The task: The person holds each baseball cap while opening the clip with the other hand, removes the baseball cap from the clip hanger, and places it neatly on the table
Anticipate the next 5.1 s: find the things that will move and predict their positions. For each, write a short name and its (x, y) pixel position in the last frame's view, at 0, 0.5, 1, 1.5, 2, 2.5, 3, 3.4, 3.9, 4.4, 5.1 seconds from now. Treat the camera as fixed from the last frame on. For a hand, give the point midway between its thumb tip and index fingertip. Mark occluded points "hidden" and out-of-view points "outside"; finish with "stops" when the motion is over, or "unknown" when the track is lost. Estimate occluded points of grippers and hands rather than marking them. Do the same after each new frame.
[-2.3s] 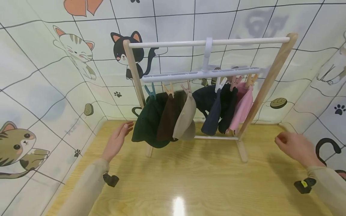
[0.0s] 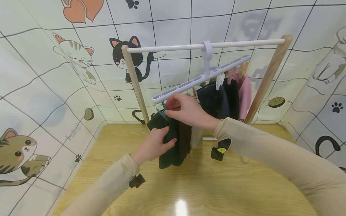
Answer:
dark green baseball cap: (168, 141) (172, 144) (173, 146) (169, 147) (167, 148) (168, 154) (173, 169) (168, 164) (152, 160) (141, 157) (129, 153)
pale lavender clip hanger: (205, 77) (206, 78) (207, 78) (207, 77) (205, 77) (204, 77) (205, 76) (205, 76) (205, 77) (200, 77) (197, 76)
left hand: (176, 140) (181, 145) (182, 147) (179, 148) (175, 147) (173, 148) (174, 159) (162, 156) (143, 151) (131, 150) (116, 151)
right hand: (169, 109) (168, 113) (170, 117) (169, 118) (164, 114) (162, 112) (163, 110) (162, 111) (161, 114) (158, 108) (187, 135)

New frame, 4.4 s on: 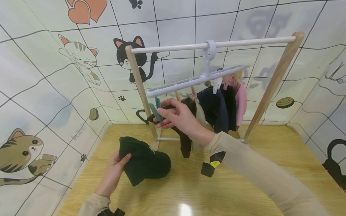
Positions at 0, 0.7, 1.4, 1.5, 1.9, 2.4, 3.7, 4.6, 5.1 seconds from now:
dark green baseball cap: (142, 161) (135, 151) (145, 160) (150, 163) (158, 167) (162, 178) stops
brown baseball cap: (184, 136) (184, 136) (184, 136) (184, 136) (184, 136) (184, 136) (184, 136) (181, 129) (192, 136)
left hand: (134, 151) (119, 152) (124, 161) (130, 162) (137, 162) (130, 157) (172, 122) (185, 128) (195, 136)
right hand: (161, 109) (190, 137) (201, 146) (201, 146) (204, 148) (203, 150) (205, 133) (181, 99) (183, 101)

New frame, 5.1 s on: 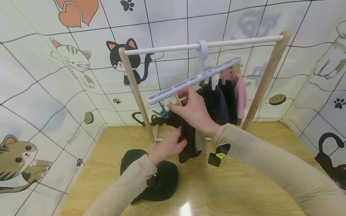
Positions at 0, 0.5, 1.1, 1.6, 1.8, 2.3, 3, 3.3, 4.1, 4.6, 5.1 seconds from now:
brown baseball cap: (187, 136) (187, 136) (183, 136) (192, 149) (185, 149) (175, 155) (169, 162) (171, 164) (167, 170) (162, 169) (156, 174)
left hand: (190, 135) (190, 137) (185, 138) (186, 144) (182, 145) (169, 148) (162, 155) (161, 149) (162, 147) (154, 149) (140, 154)
right hand: (177, 101) (176, 100) (170, 99) (172, 97) (172, 97) (176, 101) (175, 96) (175, 88) (179, 90) stops

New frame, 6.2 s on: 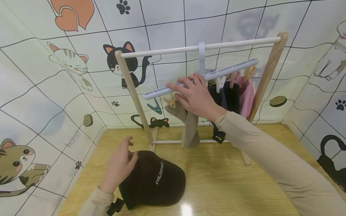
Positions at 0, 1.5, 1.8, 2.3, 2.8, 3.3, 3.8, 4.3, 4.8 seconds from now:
beige baseball cap: (189, 124) (189, 128) (189, 127) (183, 124) (178, 122) (176, 122) (177, 123) (177, 128) (177, 131)
pale lavender clip hanger: (202, 78) (200, 81) (200, 80) (199, 81) (197, 81) (196, 81) stops
left hand: (136, 145) (190, 122) (186, 123) (182, 121) (181, 122) (177, 121) (180, 122) (186, 126) (188, 126)
right hand: (173, 90) (174, 85) (175, 84) (184, 81) (207, 76) (207, 80) (198, 89) (184, 97) (181, 100)

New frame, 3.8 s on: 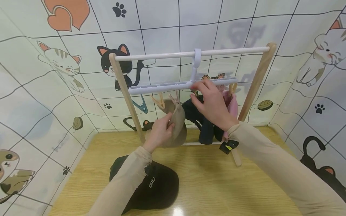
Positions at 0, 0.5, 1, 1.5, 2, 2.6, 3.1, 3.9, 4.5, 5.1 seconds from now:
beige baseball cap: (176, 124) (178, 128) (177, 130) (173, 133) (169, 134) (172, 136) (168, 129) (170, 139) (176, 156) (163, 174)
pale lavender clip hanger: (191, 85) (190, 85) (189, 86) (190, 85) (187, 85) (186, 85) (181, 85) stops
left hand: (175, 124) (181, 128) (183, 128) (180, 132) (175, 132) (174, 134) (172, 132) (176, 138) (173, 151) (158, 161)
right hand: (193, 92) (179, 99) (176, 102) (174, 102) (170, 101) (171, 101) (168, 101) (165, 101) (165, 104) (167, 106)

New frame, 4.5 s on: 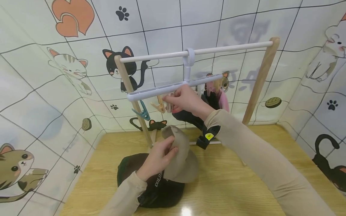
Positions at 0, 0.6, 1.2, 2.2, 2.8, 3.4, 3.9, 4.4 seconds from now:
beige baseball cap: (179, 155) (167, 173) (165, 177) stops
pale lavender clip hanger: (185, 85) (184, 85) (185, 84) (188, 84) (187, 84) (179, 82) (178, 81) (176, 79)
left hand: (177, 150) (162, 160) (149, 171) (143, 173) (144, 168) (150, 165) (163, 157) (181, 135)
right hand: (168, 104) (171, 106) (172, 106) (206, 93) (204, 89) stops

